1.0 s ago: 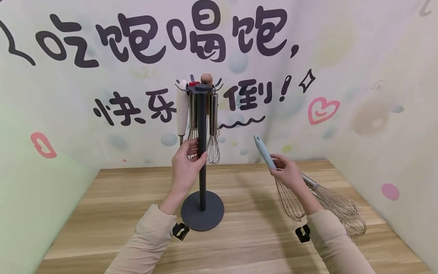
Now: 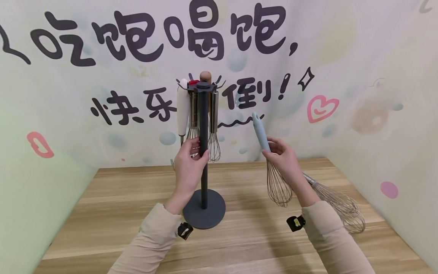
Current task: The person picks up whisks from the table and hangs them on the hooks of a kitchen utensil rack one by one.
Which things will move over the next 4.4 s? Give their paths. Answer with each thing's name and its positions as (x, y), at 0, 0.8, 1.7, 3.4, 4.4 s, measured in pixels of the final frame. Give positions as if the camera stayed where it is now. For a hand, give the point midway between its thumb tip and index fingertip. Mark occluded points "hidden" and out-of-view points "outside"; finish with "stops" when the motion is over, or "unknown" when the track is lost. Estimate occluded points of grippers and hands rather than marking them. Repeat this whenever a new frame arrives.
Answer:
light blue handled whisk: (269, 158) (263, 141) (252, 131) (239, 133) (232, 135)
right hand: (263, 144) (258, 128) (250, 119) (233, 120) (228, 125)

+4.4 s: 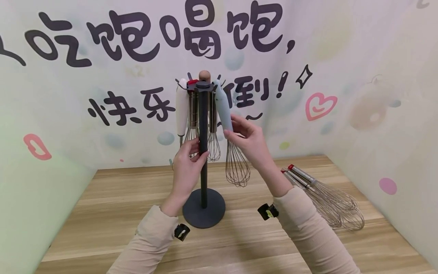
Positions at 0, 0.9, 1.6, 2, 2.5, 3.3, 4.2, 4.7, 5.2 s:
light blue handled whisk: (229, 134) (221, 135) (219, 134) (218, 134) (215, 131) stops
right hand: (225, 124) (220, 131) (218, 134) (219, 136) (235, 140) (272, 153) (294, 174) (297, 180) (296, 184)

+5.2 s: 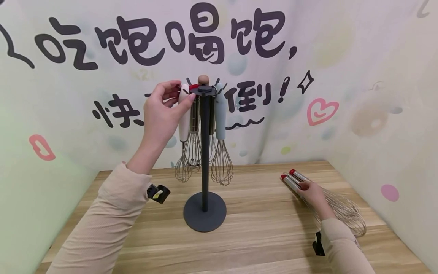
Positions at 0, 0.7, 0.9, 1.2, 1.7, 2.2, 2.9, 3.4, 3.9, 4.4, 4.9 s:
steel whisk with red cap: (306, 199) (305, 200) (305, 200) (305, 201) (304, 201) (301, 198) (286, 181) (277, 167) (274, 161) (269, 151) (264, 144)
right hand: (297, 188) (296, 191) (295, 192) (295, 192) (293, 193) (288, 187) (276, 166) (271, 151) (269, 146) (264, 138) (259, 132)

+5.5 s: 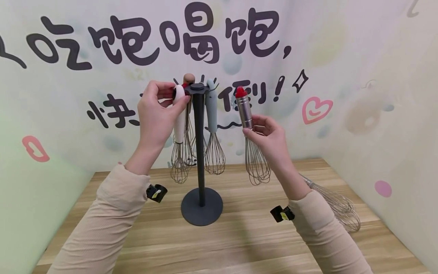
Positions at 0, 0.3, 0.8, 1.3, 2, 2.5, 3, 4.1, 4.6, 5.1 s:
steel whisk with red cap: (250, 135) (245, 133) (242, 131) (239, 128) (241, 128) (231, 135) (224, 136) (217, 134) stops
right hand: (246, 124) (241, 123) (236, 120) (234, 118) (235, 118) (226, 123) (221, 126) (217, 128) (227, 132) (258, 142)

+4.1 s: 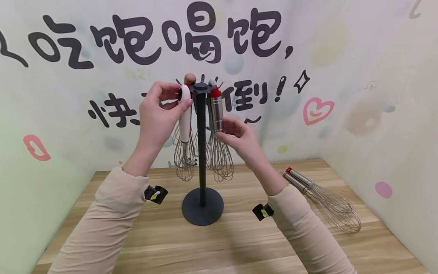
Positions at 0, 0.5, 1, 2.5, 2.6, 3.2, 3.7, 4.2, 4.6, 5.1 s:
right hand: (218, 128) (228, 132) (259, 142) (303, 183) (304, 184) (304, 187) (302, 188) (298, 189) (297, 190) (294, 186)

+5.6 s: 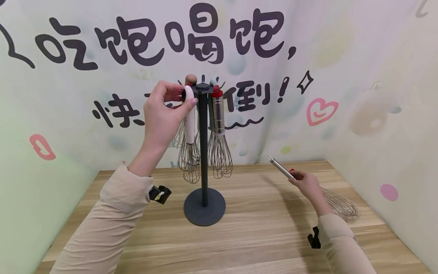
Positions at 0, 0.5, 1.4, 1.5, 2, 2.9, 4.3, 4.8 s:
steel whisk with wire hanging loop: (302, 188) (292, 176) (273, 157) (271, 155) (263, 146) (251, 140) (239, 141) (233, 145)
right hand: (288, 176) (279, 164) (264, 147) (262, 144) (256, 138) (244, 131) (233, 135) (228, 138)

